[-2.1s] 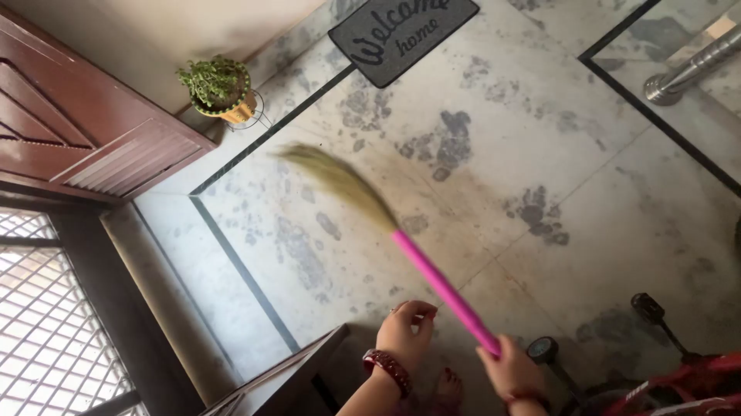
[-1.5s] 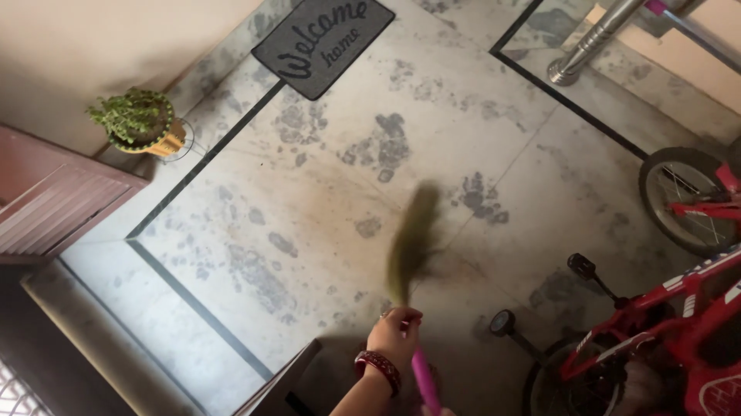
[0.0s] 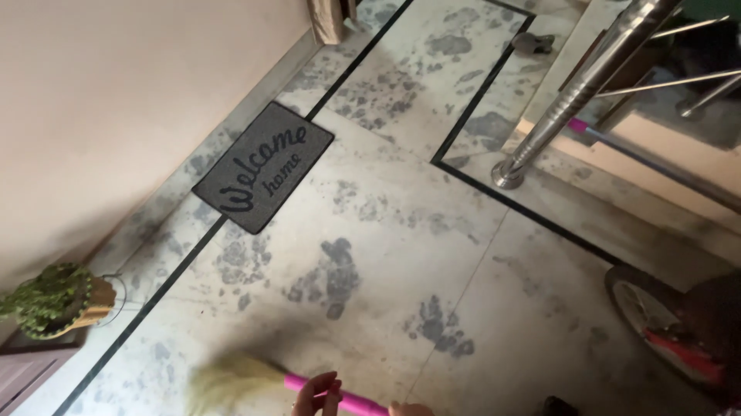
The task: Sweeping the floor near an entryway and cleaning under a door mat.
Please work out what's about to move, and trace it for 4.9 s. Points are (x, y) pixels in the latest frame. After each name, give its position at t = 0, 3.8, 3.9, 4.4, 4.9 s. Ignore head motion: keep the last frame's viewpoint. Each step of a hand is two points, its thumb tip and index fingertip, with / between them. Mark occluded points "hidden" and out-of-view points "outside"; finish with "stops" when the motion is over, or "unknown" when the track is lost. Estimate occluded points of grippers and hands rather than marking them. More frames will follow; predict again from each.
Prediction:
grass broom with pink handle: hidden (373, 85) (384, 49) (316, 100) (341, 1)
left hand: (330, 391)/(329, 378) (392, 74)/(385, 70) (383, 75)/(377, 73) (352, 90)/(347, 89) (326, 76)/(322, 76)

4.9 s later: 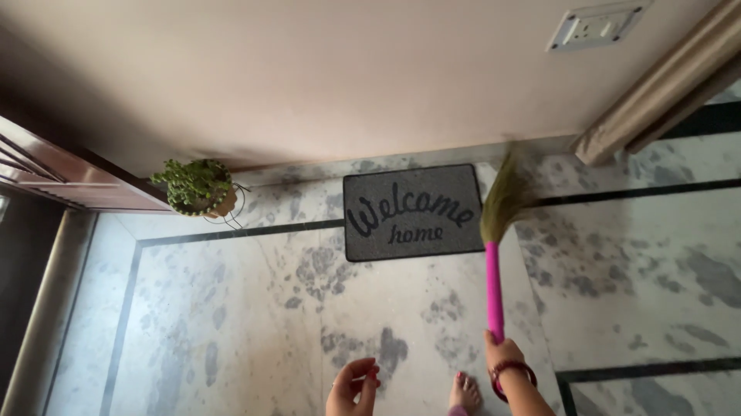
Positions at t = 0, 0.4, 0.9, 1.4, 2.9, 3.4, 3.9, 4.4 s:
grass broom with pink handle: (492, 245) (348, 255) (405, 220) (426, 204) (398, 265) (450, 247) (635, 180) (678, 183)
left hand: (370, 376)/(370, 363) (364, 335)/(361, 326) (379, 311)/(376, 303) (381, 310)/(379, 302) (85, 187)/(81, 137) unknown
right hand: (486, 330)/(496, 348) (418, 314)/(430, 313) (463, 277)/(473, 277) (487, 278)/(500, 285) (472, 317)/(489, 326) (556, 312)/(574, 321) (668, 273)/(681, 295) (711, 249)/(699, 264)

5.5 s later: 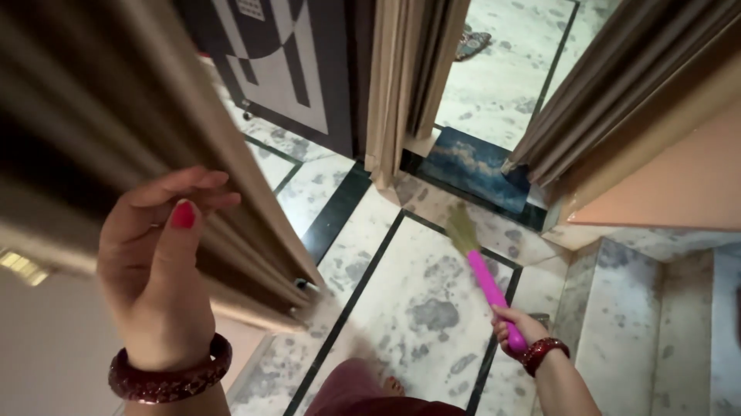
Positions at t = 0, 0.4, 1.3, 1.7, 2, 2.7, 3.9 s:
grass broom with pink handle: (474, 257) (503, 241) (415, 119) (410, 134) (389, 167) (399, 257) (325, 353)
left hand: (184, 204)/(196, 183) (298, 108)/(300, 88) outside (332, 14)/(320, 14) (358, 68)/(344, 74) (577, 193)/(556, 206) (489, 336)/(481, 354)
right hand: (495, 305)/(497, 319) (503, 275)/(512, 283) (478, 143)/(483, 145) (454, 135)/(459, 134) (438, 144)/(439, 144) (441, 202)/(438, 199) (344, 276)/(338, 270)

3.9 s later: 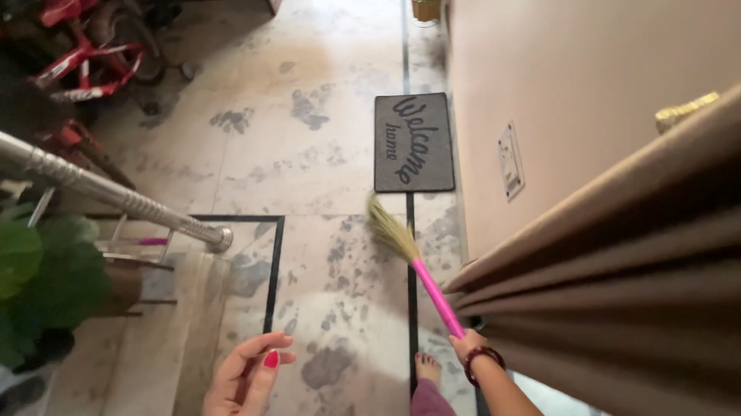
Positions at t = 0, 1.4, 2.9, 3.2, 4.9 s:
grass broom with pink handle: (417, 263) outside (345, 96) (341, 88) outside
left hand: (270, 358)/(274, 337) (379, 395)/(372, 380) (242, 162)/(246, 161) (229, 113)/(232, 111) unknown
right hand: (449, 339)/(460, 341) (481, 370)/(473, 358) (374, 117)/(378, 118) (367, 108)/(372, 111) (347, 18)/(356, 23)

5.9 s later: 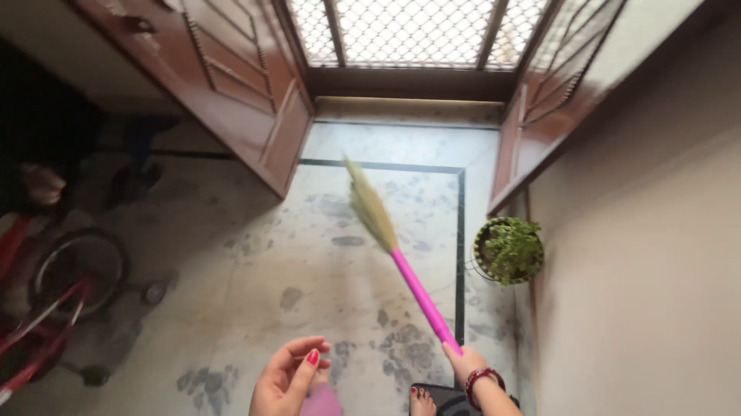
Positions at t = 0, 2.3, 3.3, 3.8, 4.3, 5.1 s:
grass broom with pink handle: (396, 253) hidden outside outside outside (503, 401)
gray Welcome home doormat: (452, 403) (452, 403) outside (473, 288) (419, 226) (386, 235)
left hand: (312, 360)/(317, 344) (434, 356)/(437, 345) (490, 415)/(481, 397) (487, 331)/(475, 312) (436, 204)/(427, 197) (428, 206)/(415, 198)

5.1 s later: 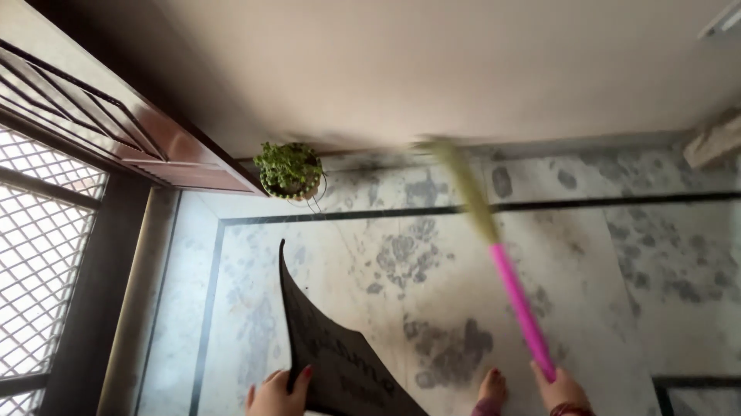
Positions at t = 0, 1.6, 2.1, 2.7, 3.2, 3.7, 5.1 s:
grass broom with pink handle: (497, 247) (426, 385) (308, 337) (313, 365) (445, 299) (596, 279) (475, 207)
gray Welcome home doormat: (333, 364) hidden hidden outside (377, 351) (444, 297) (458, 272)
right hand: (536, 361)/(546, 382) outside outside outside outside outside (506, 256)/(519, 270)

